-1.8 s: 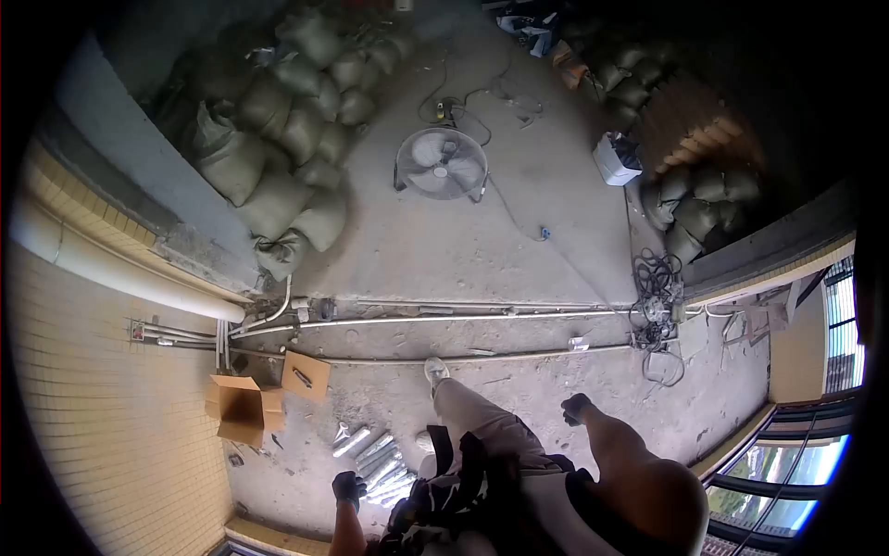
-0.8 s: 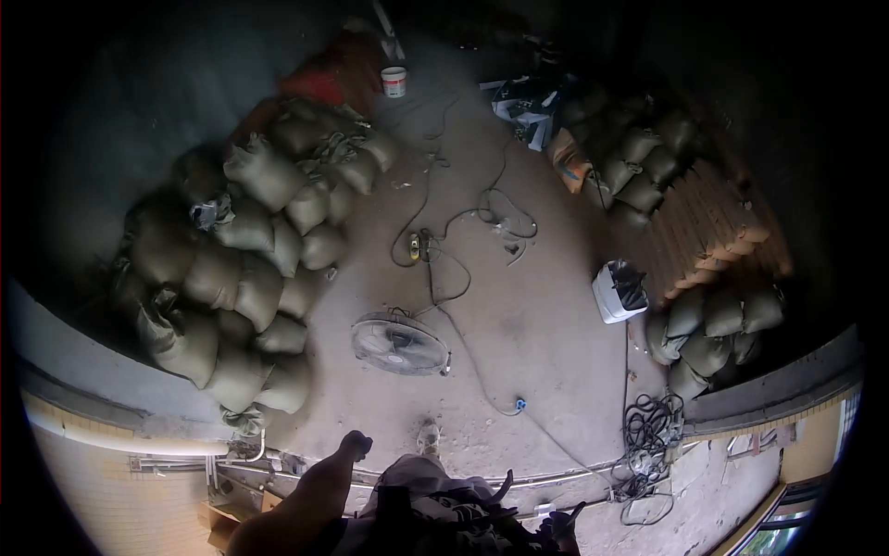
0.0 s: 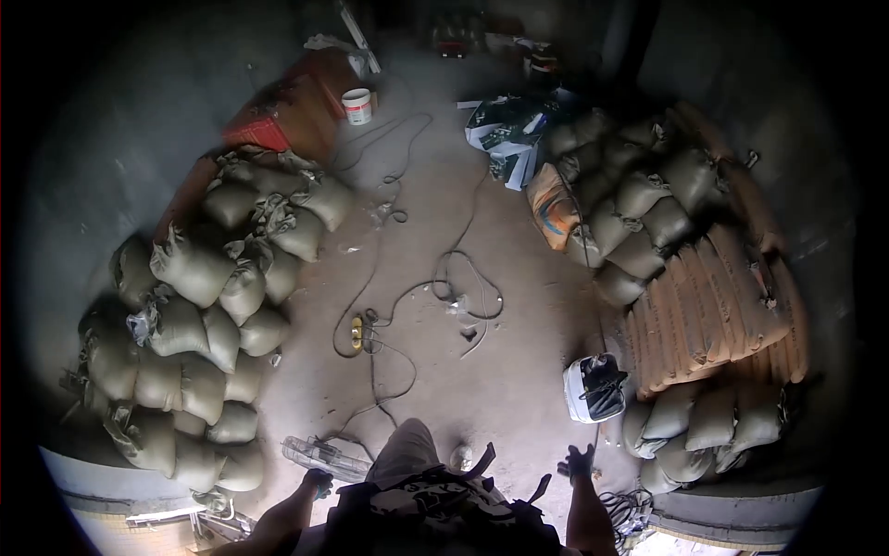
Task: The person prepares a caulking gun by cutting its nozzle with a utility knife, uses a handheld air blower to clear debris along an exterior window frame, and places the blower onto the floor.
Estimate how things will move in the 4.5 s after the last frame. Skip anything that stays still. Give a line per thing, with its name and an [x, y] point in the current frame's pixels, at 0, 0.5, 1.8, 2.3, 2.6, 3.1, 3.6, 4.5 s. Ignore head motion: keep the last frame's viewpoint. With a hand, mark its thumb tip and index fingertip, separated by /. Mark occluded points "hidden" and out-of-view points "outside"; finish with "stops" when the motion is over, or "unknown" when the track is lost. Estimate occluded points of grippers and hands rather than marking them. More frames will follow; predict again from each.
left hand: [333, 474]/[333, 480] [381, 336]/[381, 345] [402, 97]/[402, 100] [396, 83]/[395, 84] [397, 75]/[396, 76] [421, 46]/[421, 48] [438, 54]/[437, 54] [499, 42]/[497, 43]
right hand: [569, 449]/[587, 444] [547, 321]/[545, 326] [491, 143]/[490, 148] [468, 71]/[468, 73] [465, 64]/[466, 64] [468, 76]/[467, 79] [494, 42]/[495, 43] [541, 62]/[540, 63]

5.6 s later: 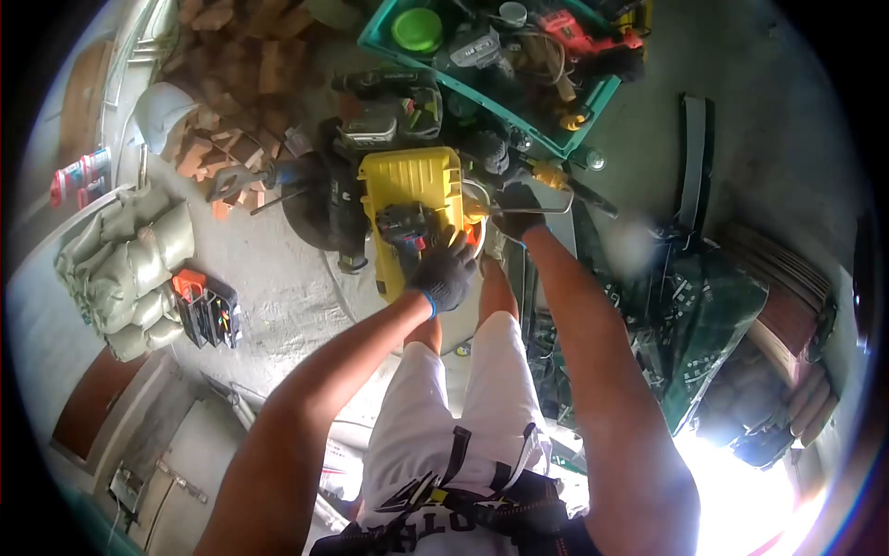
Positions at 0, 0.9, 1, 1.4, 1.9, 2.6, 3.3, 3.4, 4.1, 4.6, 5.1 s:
gold caulking gun: [476, 211] [487, 236] [502, 246] [593, 340] [539, 485] outside outside outside outside outside outside
yellow plastic tool tray: [413, 220] [413, 224] [412, 227] [424, 245] [424, 245] [424, 245] [424, 245] hidden hidden hidden hidden
left hand: [464, 281]/[467, 262] [445, 282]/[453, 260] [446, 282]/[455, 259] [502, 300]/[501, 290] [554, 491]/[563, 468] outside outside outside outside outside [560, 554]/[561, 553]
right hand: [492, 215]/[495, 195] [492, 269]/[498, 249] [513, 290]/[517, 269] [616, 432]/[611, 430] [520, 523]/[509, 518] [429, 554]/[444, 555] [383, 550]/[387, 551] [386, 550]/[389, 551] outside outside outside

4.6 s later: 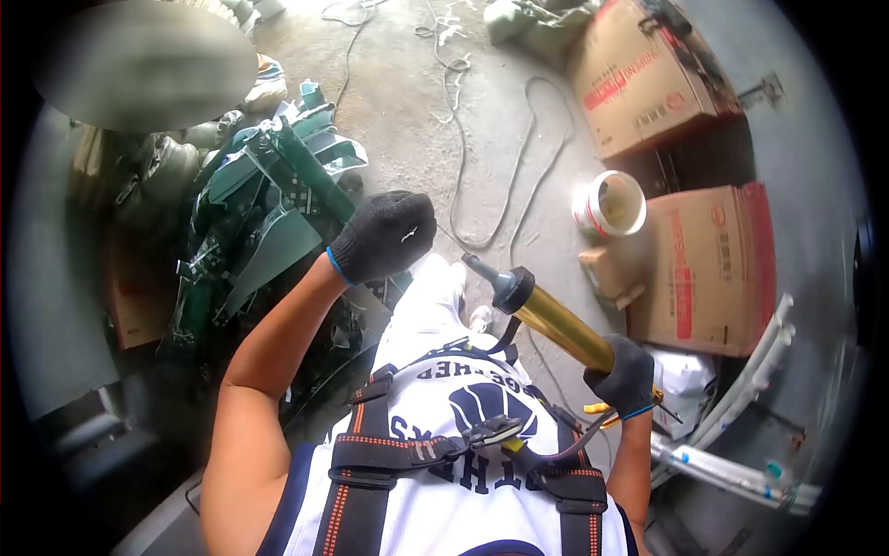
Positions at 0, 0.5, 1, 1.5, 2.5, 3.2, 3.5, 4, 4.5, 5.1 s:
gold caulking gun: [560, 325] [572, 110] outside outside outside outside outside outside outside outside
left hand: [425, 227]/[420, 227] [372, 34]/[367, 36] outside outside outside outside outside outside outside outside
right hand: [596, 363]/[603, 349] [579, 119]/[594, 108] outside outside outside outside outside outside outside outside

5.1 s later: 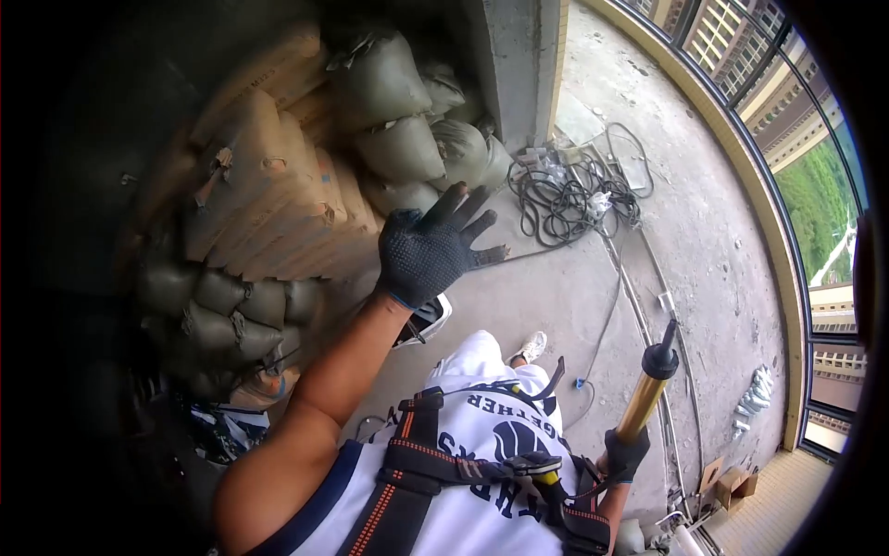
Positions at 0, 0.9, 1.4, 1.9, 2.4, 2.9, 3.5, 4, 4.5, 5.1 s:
gold caulking gun: [642, 407] [632, 254] [619, 202] [634, 190] [641, 107] [682, 196] [690, 334] [710, 353] [749, 320] [744, 321]
left hand: [411, 207]/[462, 177] [378, 103]/[364, 89] [368, 89]/[357, 81] [398, 49]/[426, 38] [586, 138]/[620, 120] [646, 204]/[665, 188] [683, 360]/[693, 351] [673, 389]/[684, 386] [715, 353]/[731, 352] [736, 326]/[745, 331]
right hand: [612, 428]/[625, 425] [611, 287]/[624, 276] [601, 229]/[615, 219] [615, 208]/[628, 203] [629, 131]/[642, 132] [662, 224]/[678, 224] [714, 358]/[736, 358] [743, 344]/[755, 344] [779, 317]/[791, 309] [804, 317]/[808, 315]

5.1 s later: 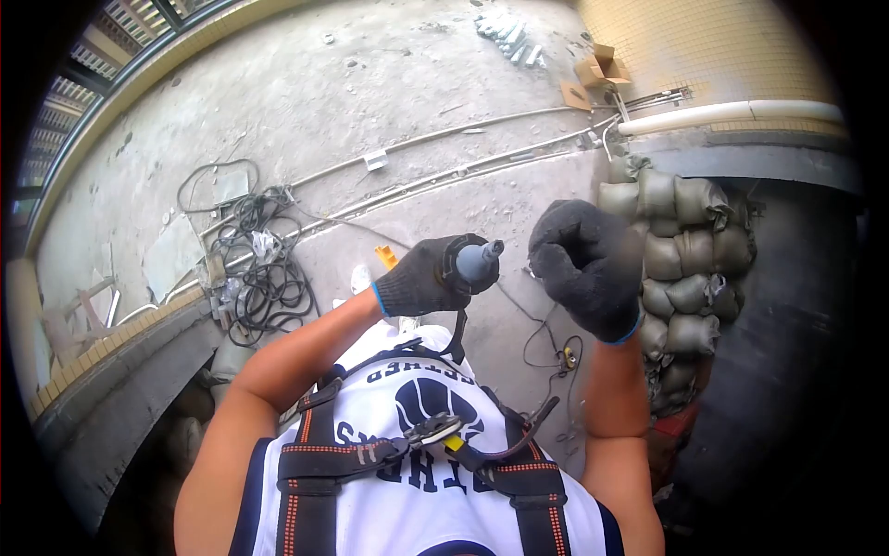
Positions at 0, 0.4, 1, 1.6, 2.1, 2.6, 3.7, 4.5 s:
gold caulking gun: [467, 264] [404, 217] [449, 116] [547, 43] outside outside outside [593, 11]
left hand: [472, 296]/[481, 264] [422, 244]/[418, 223] [444, 100]/[430, 71] outside outside outside outside [594, 5]/[591, 3]
right hand: [537, 251]/[540, 247] [588, 228]/[600, 214] [527, 256]/[526, 253] [581, 115]/[575, 114] [633, 56]/[613, 46] [632, 23]/[616, 15] [576, 41]/[574, 39] [578, 95]/[574, 97]

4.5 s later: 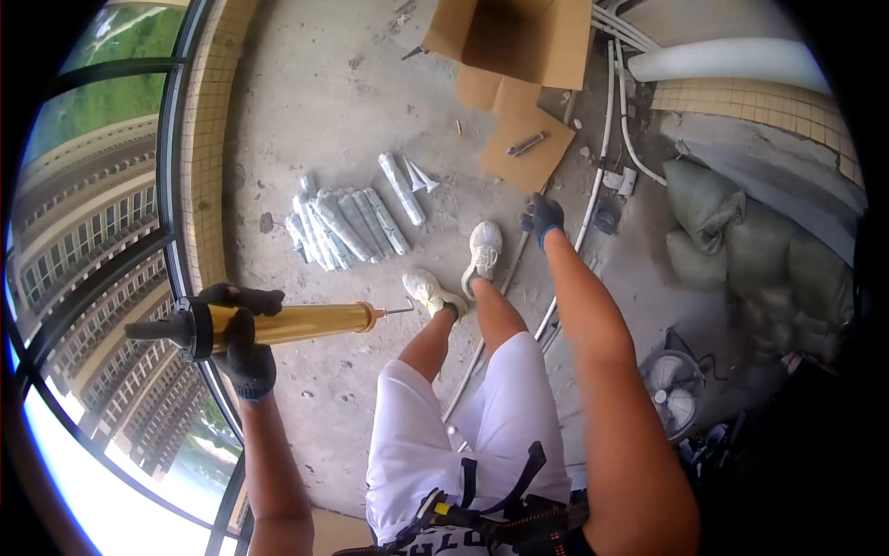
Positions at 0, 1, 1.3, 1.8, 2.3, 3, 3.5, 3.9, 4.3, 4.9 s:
gold caulking gun: [285, 324] [338, 331] [311, 481] outside outside outside hidden hidden hidden hidden
utility knife: [526, 143] [494, 207] outside hidden hidden hidden outside hidden hidden hidden
left hand: [247, 309]/[236, 285] [380, 308]/[373, 289] [373, 506]/[367, 443] outside outside unknown
right hand: [533, 190]/[530, 199] [510, 224]/[494, 220] [623, 536]/[558, 445] unknown

